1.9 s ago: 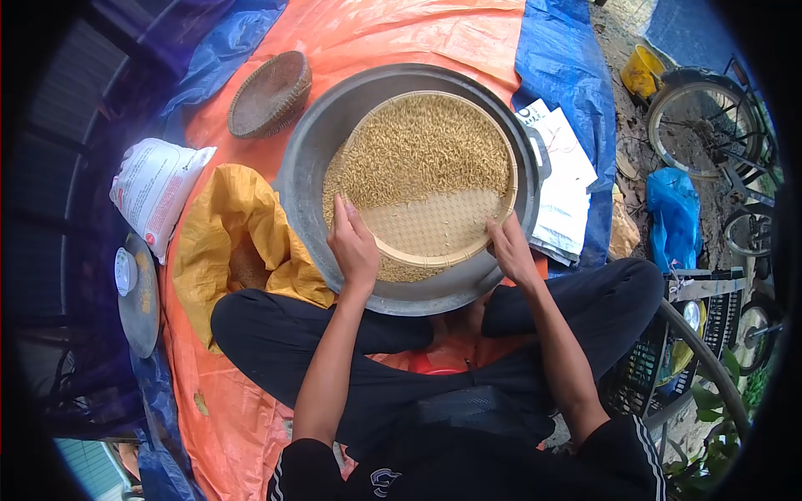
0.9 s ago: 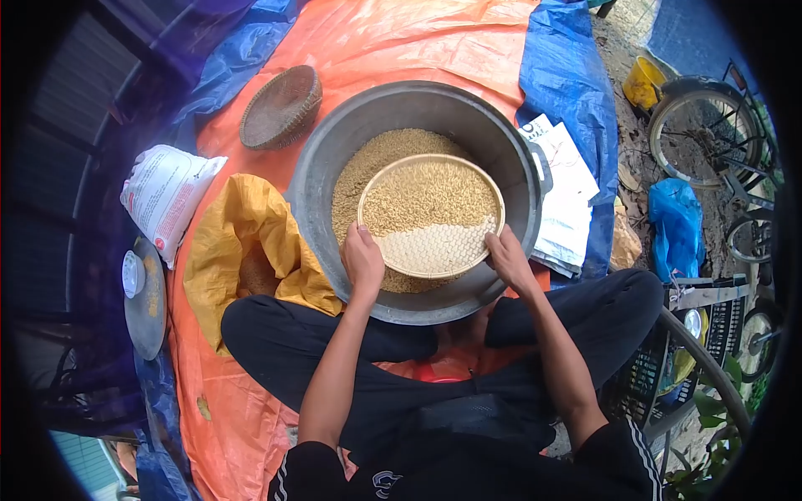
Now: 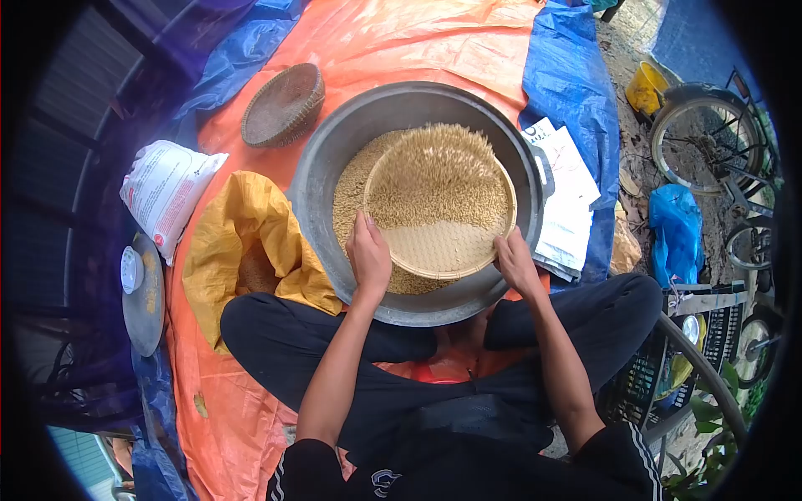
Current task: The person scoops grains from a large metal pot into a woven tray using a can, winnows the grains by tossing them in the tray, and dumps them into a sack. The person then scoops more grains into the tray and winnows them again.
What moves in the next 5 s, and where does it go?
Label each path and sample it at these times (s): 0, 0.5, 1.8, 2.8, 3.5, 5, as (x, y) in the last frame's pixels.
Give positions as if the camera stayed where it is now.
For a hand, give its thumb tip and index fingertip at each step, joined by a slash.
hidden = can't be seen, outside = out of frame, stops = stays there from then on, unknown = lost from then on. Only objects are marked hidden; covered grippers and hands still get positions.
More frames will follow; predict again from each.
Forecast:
round woven tray: (440, 205) (442, 188) (447, 204) (448, 187) (448, 203) (445, 207)
left hand: (370, 221)/(362, 210) (365, 215)/(359, 202) (375, 219)/(366, 200) (370, 221)/(359, 194) (374, 221)/(364, 197) (371, 217)/(367, 210)

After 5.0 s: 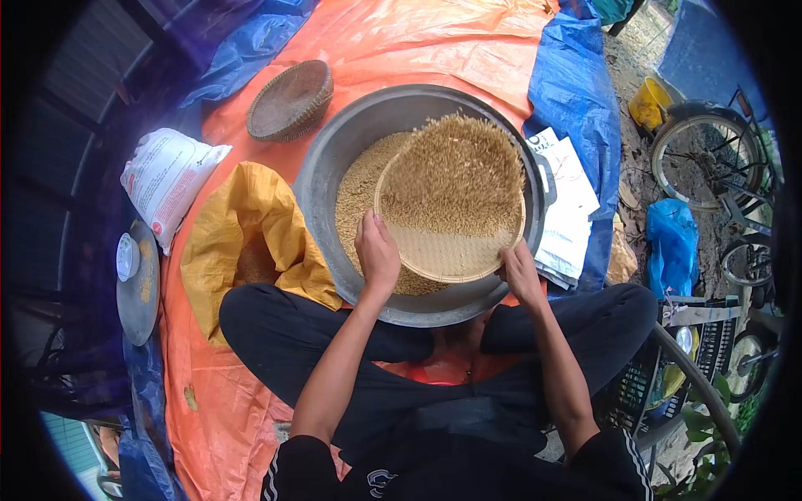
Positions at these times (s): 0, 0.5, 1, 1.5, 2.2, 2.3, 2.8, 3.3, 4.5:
round woven tray: (450, 209) (452, 206) (450, 199) (447, 208) (295, 276) (285, 274) (254, 267) (256, 249) (386, 145)
yellow sack: (249, 245) (249, 245) (249, 245) (249, 245) (237, 263) (236, 266) (255, 275) (255, 272) (269, 256)
left hand: (377, 215)/(373, 208) (378, 212)/(375, 204) (374, 210)/(367, 196) (376, 221)/(372, 221) (203, 335)/(198, 346) (202, 337)/(198, 345) (199, 336)/(193, 342) (190, 337)/(189, 342) (313, 82)/(322, 100)
right hand: (504, 246)/(500, 239) (506, 246)/(502, 240) (504, 242)/(500, 235) (509, 244)/(501, 232) (335, 221)/(340, 227) (309, 220)/(318, 227) (242, 218)/(251, 214) (252, 205)/(264, 201) (487, 176)/(461, 186)

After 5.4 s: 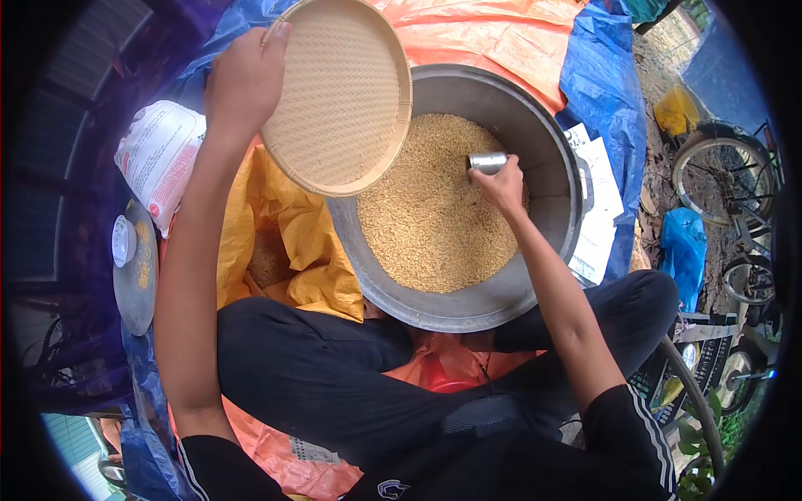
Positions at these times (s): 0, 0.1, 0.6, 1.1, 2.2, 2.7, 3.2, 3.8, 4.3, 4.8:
round woven tray: (333, 96) (328, 98) (310, 115) (307, 127) (319, 130) (315, 130) (327, 133) (395, 187) (434, 184) (434, 188)
metal can: (486, 163) (490, 142) (409, 189) (400, 232) (430, 227) (441, 262) (449, 226) (525, 154) (519, 126) (509, 137)
left hand: (286, 29)/(276, 51) (270, 29)/(262, 52) (259, 50)/(250, 74) (261, 60)/(248, 83) (280, 60)/(266, 81) (277, 59)/(264, 78) (277, 70)/(268, 90) (336, 128)/(333, 126) (363, 131)/(364, 128) (365, 136)/(366, 130)
right hand: (474, 172)/(504, 163) (476, 149)/(507, 141) (404, 207)/(417, 176) (393, 236)/(397, 222) (434, 248)/(433, 203) (439, 258)/(427, 256) (466, 203)/(441, 204) (550, 140)/(519, 139) (510, 159)/(554, 90) (519, 175)/(511, 133)

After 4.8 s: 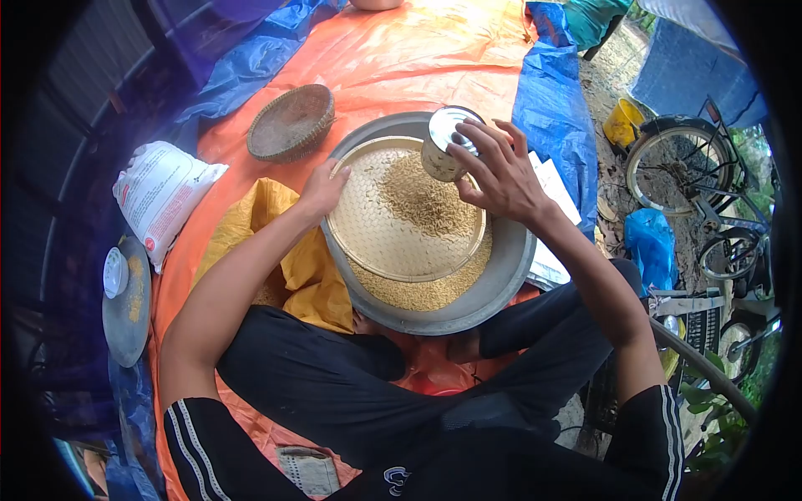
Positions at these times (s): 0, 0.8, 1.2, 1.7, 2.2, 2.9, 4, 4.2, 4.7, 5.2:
round woven tray: (406, 209) (381, 149) (463, 171) (476, 191) (475, 208) (475, 208) (483, 176) (480, 170) (466, 172) (464, 187)
metal can: (450, 143) (446, 251) stops
left hand: (350, 169)/(349, 167) (313, 136)/(313, 138) (378, 140)/(378, 148) (388, 153)/(399, 169) (391, 183)/(404, 191) (379, 187)/(387, 186) (379, 281)/(369, 294) (361, 347)/(358, 353) (376, 307)/(365, 295) (381, 317)/(375, 301)
right hand: (467, 177)/(453, 143) (486, 229)/(486, 219) (547, 183)/(526, 193) (547, 201)/(535, 201) (540, 207)/(531, 214) (548, 195)/(536, 200) (540, 184)/(531, 183) (539, 184)/(530, 182) (531, 181)/(522, 178) (537, 183)/(523, 181)

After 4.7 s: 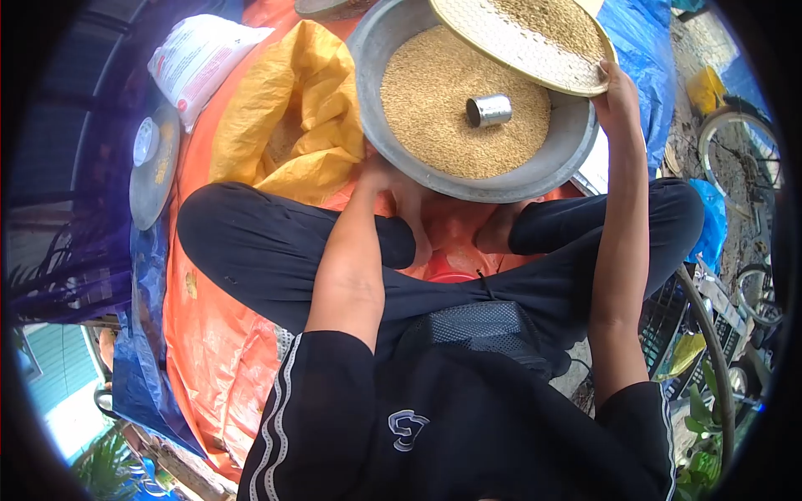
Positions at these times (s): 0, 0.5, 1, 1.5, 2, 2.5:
round woven tray: (526, 31) (522, 44) (525, 13) (518, 12) (500, 41) (481, 72)
left hand: (407, 168)/(399, 155) (411, 181)/(409, 165) (359, 155)/(357, 161) outside (391, 3)/(417, 15) (390, 50)/(395, 66)
right hand: (600, 59)/(590, 57) (607, 64)/(591, 60) (612, 50)/(595, 51) (607, 56)/(592, 48) (593, 64)/(574, 69) (562, 77)/(548, 90)

